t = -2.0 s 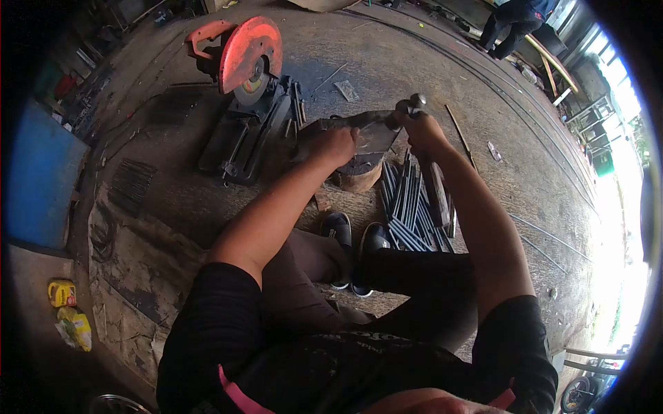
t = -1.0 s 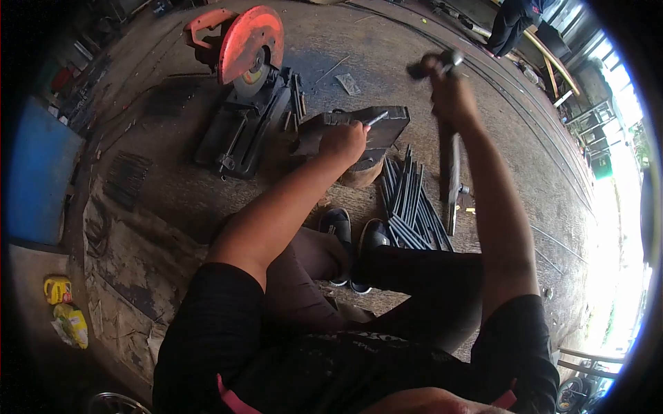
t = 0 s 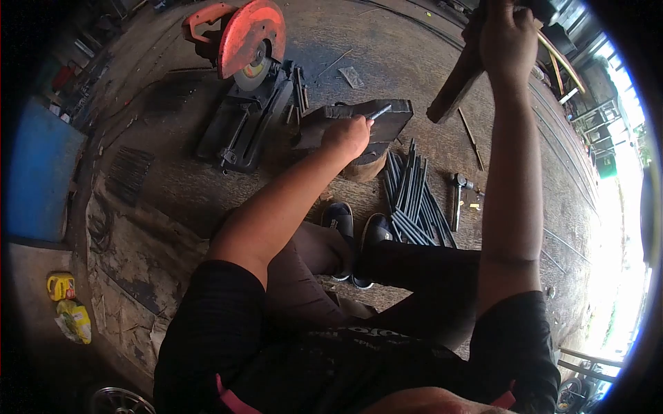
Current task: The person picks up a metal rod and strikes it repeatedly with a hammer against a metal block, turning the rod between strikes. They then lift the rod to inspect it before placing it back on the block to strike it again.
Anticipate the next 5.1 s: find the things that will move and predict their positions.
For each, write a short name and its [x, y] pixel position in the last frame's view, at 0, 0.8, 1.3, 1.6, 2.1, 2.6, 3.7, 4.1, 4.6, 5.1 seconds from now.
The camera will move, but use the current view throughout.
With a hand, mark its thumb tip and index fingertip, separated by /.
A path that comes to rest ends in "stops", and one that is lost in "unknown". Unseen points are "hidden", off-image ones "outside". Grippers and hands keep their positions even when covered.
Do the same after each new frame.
ball-peen hammer with wooden handle: [479, 50] [475, 64] [460, 102] [446, 86] [481, 89] [437, 142] [486, 65] [447, 140] [433, 127] [500, 58]
right hand: outside/[490, 11] [473, 12]/[475, 31] [442, 44]/[450, 57] [436, 36]/[440, 56] [465, 26]/[473, 34] [411, 96]/[417, 108] outside/[488, 3] [426, 89]/[432, 103] [415, 78]/[424, 86] outside

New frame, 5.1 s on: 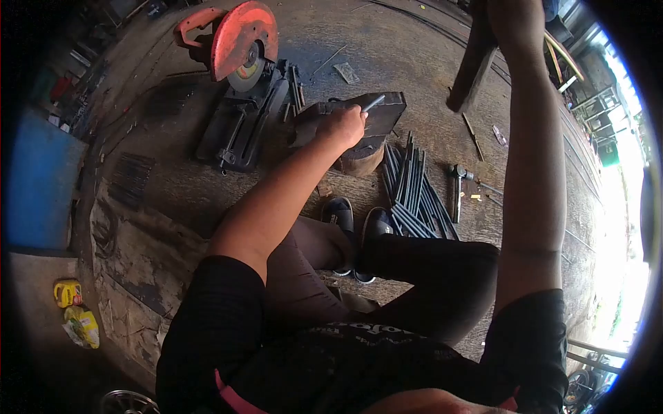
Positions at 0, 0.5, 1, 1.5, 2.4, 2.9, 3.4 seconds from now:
ball-peen hammer with wooden handle: [483, 41] [438, 116] [417, 136] [483, 20] [427, 125] [484, 37] [444, 122]
right hand: outside [408, 61]/[417, 71] [395, 89]/[410, 91] outside [401, 75]/[414, 81] outside [423, 61]/[430, 77]

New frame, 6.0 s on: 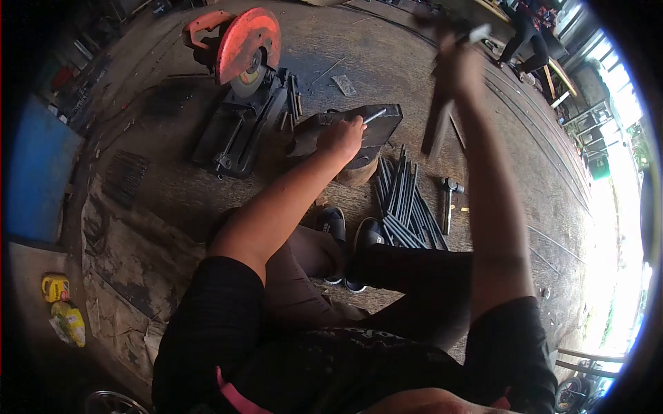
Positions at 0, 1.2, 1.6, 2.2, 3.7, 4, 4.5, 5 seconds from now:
ball-peen hammer with wooden handle: [445, 91] [482, 85] [416, 142] [460, 80] [432, 118] [428, 158] [383, 197] [374, 215]
short steel rod: [342, 136] [346, 135] [347, 134] [345, 131] [346, 136] [345, 139] [352, 169] [348, 184]
left hand: [364, 126]/[355, 128] [361, 120]/[354, 127] [368, 122]/[355, 132] [363, 117]/[349, 128] [364, 118]/[358, 136] [365, 119]/[354, 139] [369, 146]/[365, 165] [364, 169]/[357, 184]
right hand: [427, 47]/[442, 56] [481, 28]/[492, 24] [403, 90]/[414, 97] [455, 28]/[466, 45] [418, 63]/[431, 78] [409, 108]/[420, 122] [373, 182]/[379, 195] [367, 199]/[361, 205]

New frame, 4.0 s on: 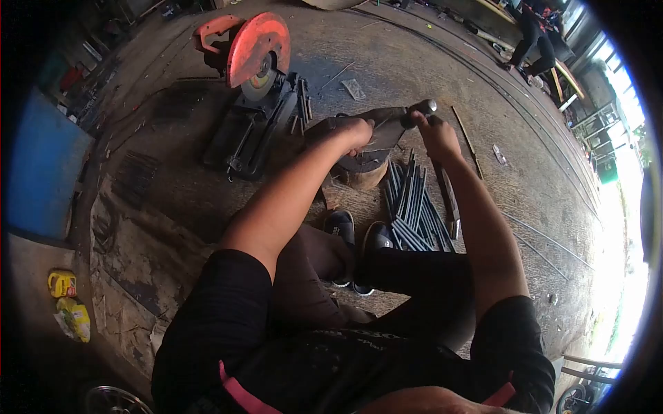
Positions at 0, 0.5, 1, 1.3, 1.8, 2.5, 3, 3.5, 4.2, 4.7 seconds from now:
ball-peen hammer with wooden handle: [436, 161] [392, 200] [383, 218] [382, 204] stops
short steel rod: [354, 143] [362, 173] [357, 187] [369, 182] [381, 155] [375, 193] [375, 199] [376, 194] [406, 241] [385, 94]
left hand: [374, 123]/[363, 143] [378, 150]/[374, 169] [373, 172]/[366, 187] [385, 165]/[382, 181] [390, 141]/[387, 142] [349, 125]/[375, 128] [356, 136]/[373, 132] [359, 128]/[374, 129] [416, 98]/[435, 109] outside
right hand: [417, 112]/[428, 126] [382, 185]/[388, 199] [376, 202]/[370, 208] [379, 190]/[370, 197] [391, 217]/[385, 211] [387, 232]/[378, 229] [383, 232]/[370, 237] [378, 233]/[377, 226] [392, 266]/[395, 252] [378, 116]/[375, 109]

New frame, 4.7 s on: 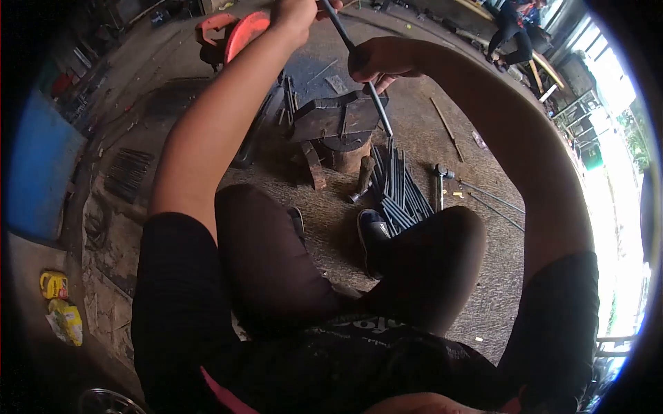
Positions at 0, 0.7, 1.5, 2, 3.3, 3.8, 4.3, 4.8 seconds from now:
short steel rod: [359, 62] [334, 89] [355, 110] [353, 130] [352, 141] [353, 121] [329, 122] [325, 122]
left hand: outside [333, 50]/[346, 58] [334, 38]/[350, 43] [324, 55]/[332, 57] [344, 70]/[345, 72] [356, 101]/[359, 108] [335, 121]/[330, 127] [331, 121]/[328, 128]
right hand: [354, 78]/[353, 75] [331, 125]/[326, 123] [363, 141]/[347, 130] [356, 156]/[346, 149] [351, 154]/[346, 146] [353, 127]/[353, 125] [357, 171]/[360, 178] [347, 184]/[348, 186]

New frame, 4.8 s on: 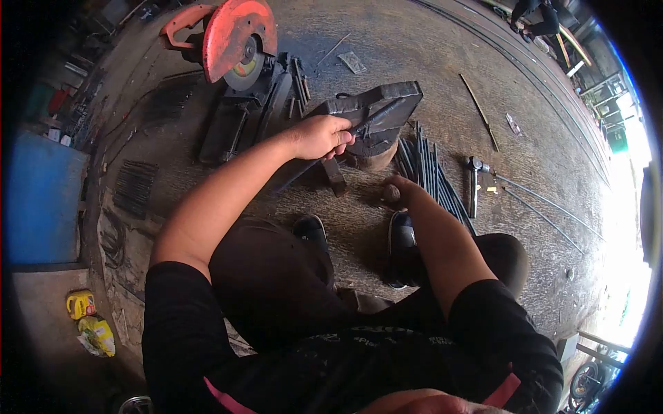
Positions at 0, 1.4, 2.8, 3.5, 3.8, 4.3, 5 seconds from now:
ball-peen hammer with wooden handle: [392, 195] [460, 160] [455, 128] [456, 127] [460, 134] [458, 125] [470, 101]
short steel rod: [344, 138] [337, 61] [328, 102] [335, 103] [334, 105] [339, 104] [324, 99]
left hand: [352, 137]/[348, 145] [321, 49]/[324, 53] [368, 97]/[353, 94] [374, 100]/[363, 95] [364, 100]/[354, 97] [366, 100]/[358, 95] [359, 95]/[356, 90]
right hand: [373, 189]/[374, 189] [462, 132]/[458, 126] [424, 68]/[434, 84] [448, 65]/[450, 82] [443, 71]/[447, 87] [421, 69]/[433, 86] [441, 35]/[451, 61]

